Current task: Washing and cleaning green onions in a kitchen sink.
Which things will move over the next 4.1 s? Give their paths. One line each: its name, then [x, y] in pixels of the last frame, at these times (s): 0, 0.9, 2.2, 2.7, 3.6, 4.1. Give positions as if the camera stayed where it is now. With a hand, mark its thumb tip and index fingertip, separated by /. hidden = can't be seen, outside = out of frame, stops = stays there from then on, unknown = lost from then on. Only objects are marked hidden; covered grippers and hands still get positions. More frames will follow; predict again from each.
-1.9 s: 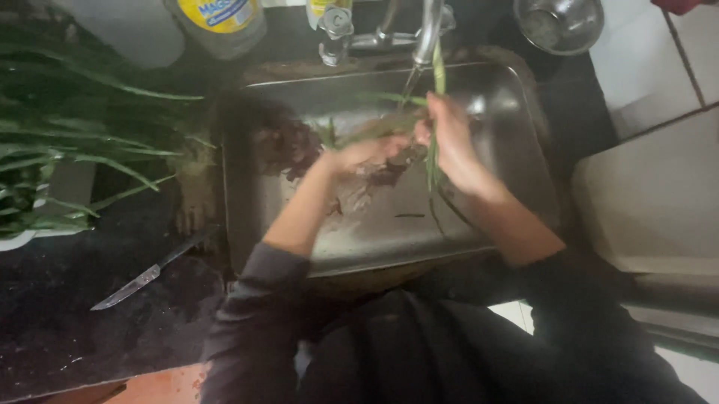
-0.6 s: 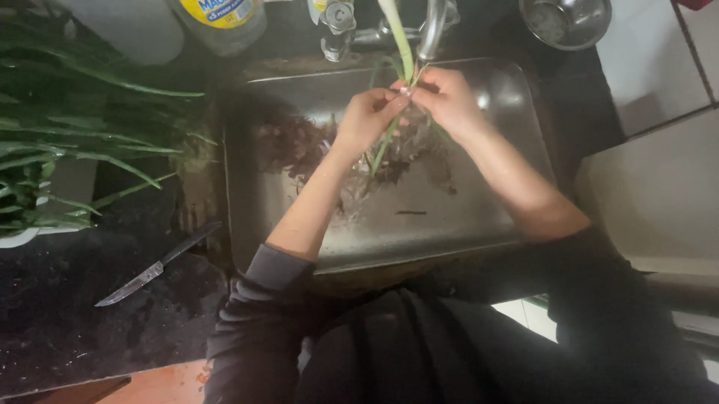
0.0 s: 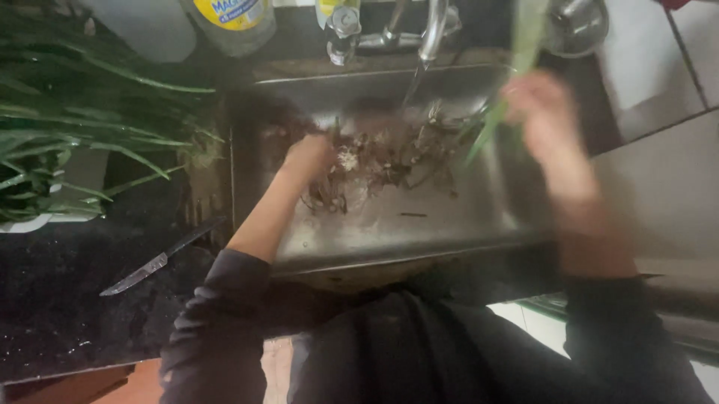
green onion stalk: [515, 88] [429, 122] [306, 92] outside hidden hidden
clump of onion roots and peels: [343, 163] [343, 163] [343, 163] [343, 163] [343, 163] [310, 204]
left hand: [341, 162]/[338, 156] [432, 124]/[426, 108] outside outside [172, 356]/[168, 335] [164, 390]/[159, 367]
right hand: [513, 90]/[514, 83] [438, 97]/[429, 86] [319, 106]/[314, 89] outside [485, 156]/[508, 130] [328, 222]/[324, 194]

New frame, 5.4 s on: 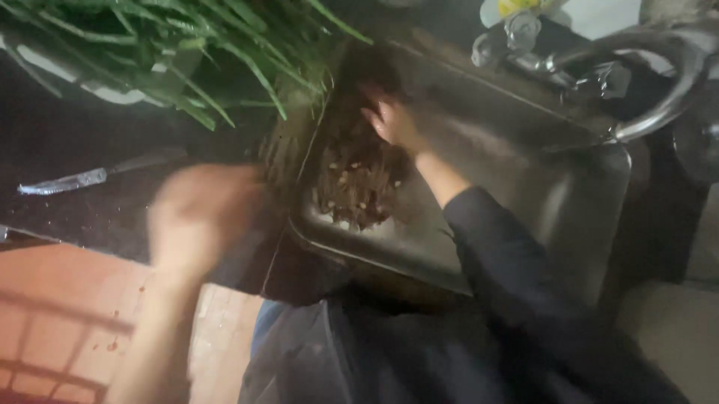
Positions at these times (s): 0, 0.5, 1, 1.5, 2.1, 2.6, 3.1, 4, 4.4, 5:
clump of onion roots and peels: [359, 163] [366, 174] [364, 209] [386, 225] [397, 152] [367, 143] [336, 131] [330, 99] [316, 101] [316, 106]
left hand: [243, 199]/[248, 184] [386, 119]/[385, 97] [377, 182]/[361, 169] [390, 185]/[382, 213] [411, 124]/[416, 106] [352, 126]/[394, 110] [321, 117]/[365, 101] [289, 69]/[349, 67] [274, 70]/[332, 55] [288, 80]/[341, 53]
right hand: [363, 111]/[364, 87] [460, 160]/[465, 144] [378, 198]/[372, 178] [392, 194]/[381, 211] [430, 121]/[430, 88] [525, 85]/[489, 76] [445, 204]/[466, 154] [331, 195]/[312, 176] [373, 141]/[375, 131] [348, 194]/[341, 155]

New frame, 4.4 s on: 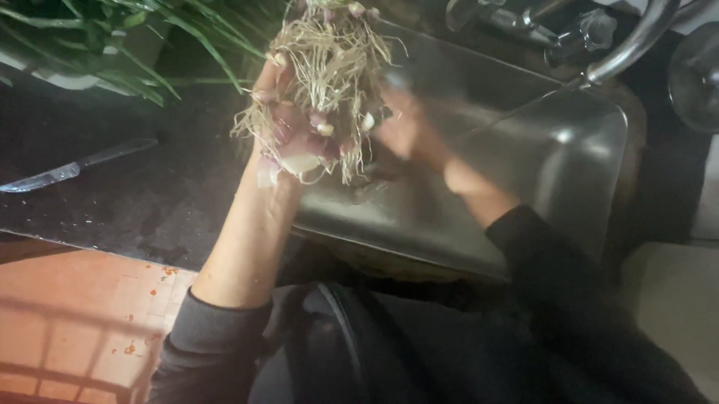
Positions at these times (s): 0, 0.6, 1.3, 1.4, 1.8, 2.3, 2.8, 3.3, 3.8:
clump of onion roots and peels: [320, 92] [324, 94] [314, 101] [313, 103] [318, 111] [320, 115] [338, 123] [337, 120] [323, 117]
left hand: [281, 40]/[337, 25] [294, 53]/[346, 27] [285, 58]/[329, 36] [281, 66]/[322, 46] [290, 72]/[334, 54] [291, 83]/[326, 74] [318, 81]/[353, 76] [311, 83]/[354, 77] [285, 98]/[338, 66]
right hand: [378, 132]/[380, 121] [354, 186]/[346, 147] [359, 163]/[352, 134] [360, 162]/[349, 147] [366, 156]/[353, 155] [380, 100]/[374, 119] [357, 117]/[335, 69] [464, 52]/[442, 71] [373, 129]/[379, 102]

